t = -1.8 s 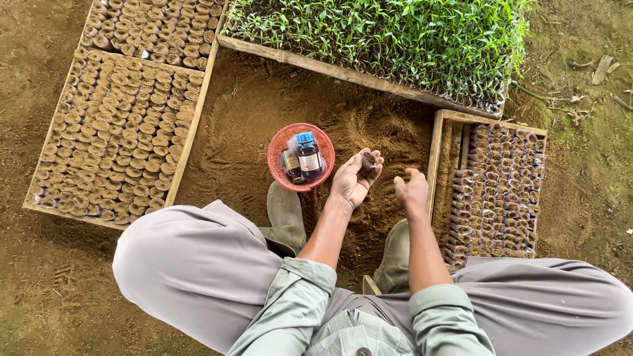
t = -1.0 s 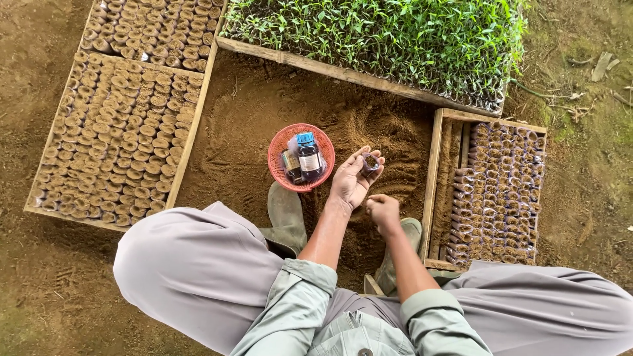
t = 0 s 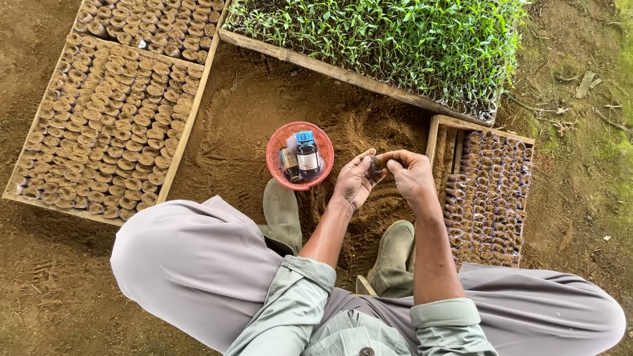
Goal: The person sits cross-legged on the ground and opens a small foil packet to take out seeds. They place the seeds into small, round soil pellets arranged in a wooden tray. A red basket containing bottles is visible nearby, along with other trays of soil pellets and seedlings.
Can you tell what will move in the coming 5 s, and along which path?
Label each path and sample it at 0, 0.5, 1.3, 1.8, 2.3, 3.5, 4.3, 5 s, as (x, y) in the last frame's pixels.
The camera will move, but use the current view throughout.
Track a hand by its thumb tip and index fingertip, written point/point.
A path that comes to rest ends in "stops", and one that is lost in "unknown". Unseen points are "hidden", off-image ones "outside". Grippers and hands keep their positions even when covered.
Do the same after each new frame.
left hand: (367, 157)/(371, 150) (368, 158)/(372, 151) (363, 155)/(370, 150) (363, 158)/(370, 156) (384, 170)/(382, 151) (373, 162)/(382, 156) (377, 165)/(385, 155) (378, 161)/(388, 156)
right hand: (391, 163)/(383, 157) (390, 164)/(378, 160) (383, 169)/(383, 166) (379, 171)/(380, 170) (388, 167)/(388, 166) (382, 171)/(390, 159) (382, 162)/(386, 157) (382, 165)/(385, 159)

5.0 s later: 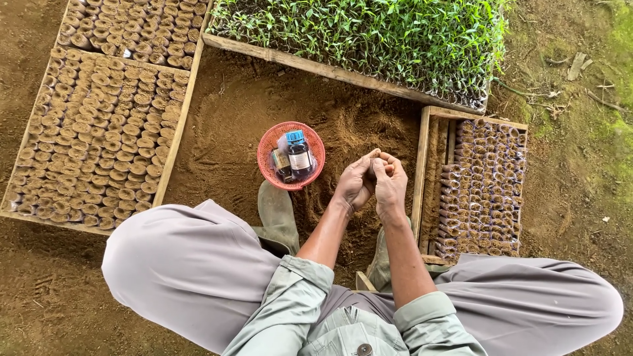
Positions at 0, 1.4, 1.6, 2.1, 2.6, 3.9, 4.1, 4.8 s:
right hand: (373, 159)/(375, 153) (384, 162)/(382, 153) (380, 163)/(383, 153) (390, 159)/(385, 154) (382, 161)/(384, 152) (380, 165)/(383, 158) (380, 167)/(379, 166) (370, 168)/(374, 160)

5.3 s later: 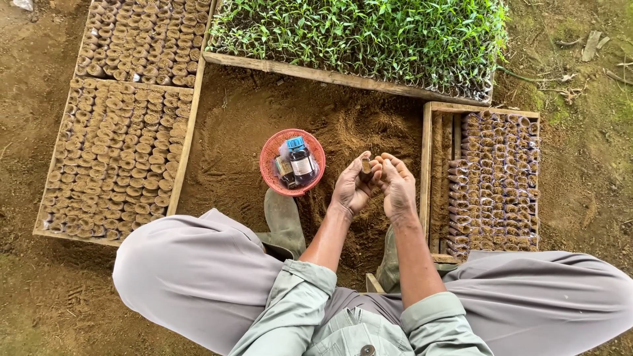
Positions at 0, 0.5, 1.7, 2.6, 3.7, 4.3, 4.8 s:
small soil-filled plastic seedling bag: (367, 167) (367, 170) (357, 171) (414, 188) (446, 153) (441, 166) (439, 169)
left hand: (356, 159)/(366, 152) (358, 160)/(365, 151) (350, 157)/(358, 150) (406, 177)/(415, 174) (435, 160)/(439, 152) (432, 174)/(440, 162) (431, 177)/(439, 163)
right hand: (387, 160)/(385, 156) (369, 161)/(371, 159) (369, 165)/(369, 167) (420, 190)/(428, 182) (454, 158)/(452, 154) (444, 166)/(443, 164) (448, 170)/(445, 169)

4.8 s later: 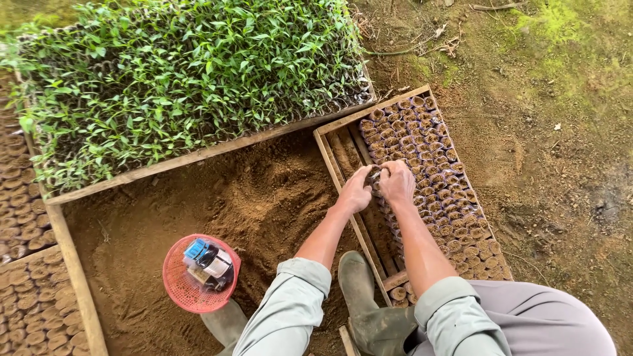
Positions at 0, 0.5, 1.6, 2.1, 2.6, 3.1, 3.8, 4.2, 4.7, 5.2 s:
small clear plastic seedling bag: hidden hidden hidden hidden hidden hidden (218, 224) (257, 222) (292, 221) (293, 220)
left hand: (370, 188)/(372, 167) (320, 219)/(319, 211) (211, 254)/(210, 250) (182, 292)/(176, 283) (184, 289)/(178, 283) (185, 289)/(182, 283) (224, 235)/(208, 228) (250, 223)/(254, 226) (282, 218)/(289, 223) (281, 217)/(286, 225)
right hand: (385, 169)/(382, 167) (339, 198)/(336, 194) (228, 225)/(226, 224) (224, 240)/(225, 239) (217, 257)/(222, 251) (214, 263)/(215, 262) (225, 225)/(227, 226) (268, 215)/(269, 220) (296, 219)/(296, 217) (296, 216)/(296, 216)

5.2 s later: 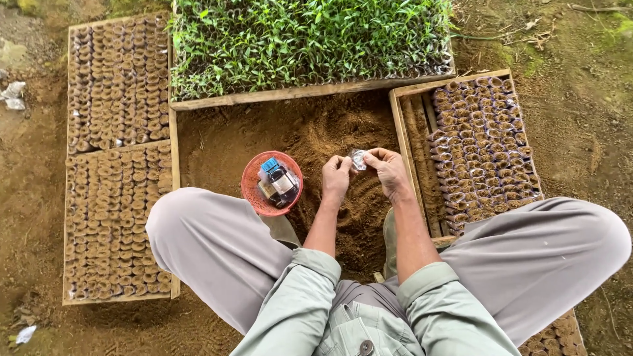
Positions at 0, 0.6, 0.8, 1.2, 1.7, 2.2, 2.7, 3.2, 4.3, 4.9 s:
small clear plastic seedling bag: (358, 159) (353, 159) (349, 160) (348, 164) (343, 162) (344, 165) (337, 166) (344, 171) stops
left hand: (347, 158)/(351, 165) (355, 165)/(352, 161) (352, 167)/(352, 167) (343, 166)/(345, 170) (343, 166)/(344, 168) (346, 171)/(348, 172) (334, 170)/(337, 170) (341, 173)/(342, 175) (331, 171)/(333, 173) (337, 169)/(340, 173)
right hand: (363, 152)/(363, 154) (356, 156)/(356, 157) (352, 160)/(352, 161) (354, 164)/(352, 162) (348, 168)/(346, 167) (349, 164)/(348, 164) (341, 172)/(337, 171) (350, 169)/(349, 169) (347, 206)/(342, 201) (352, 159)/(347, 156)

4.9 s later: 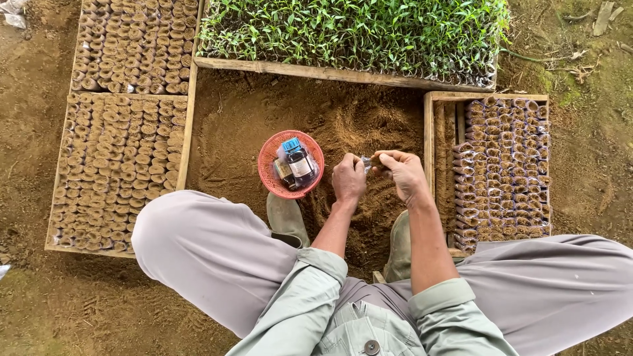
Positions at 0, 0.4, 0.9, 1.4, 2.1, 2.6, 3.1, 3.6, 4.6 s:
right hand: (381, 157)/(377, 152) (376, 157)/(371, 153) (384, 160)/(381, 159) (356, 204)/(361, 203) (379, 157)/(375, 155) (366, 159)/(363, 157) (367, 181)/(376, 184) (358, 198)/(359, 194) (374, 160)/(371, 152)

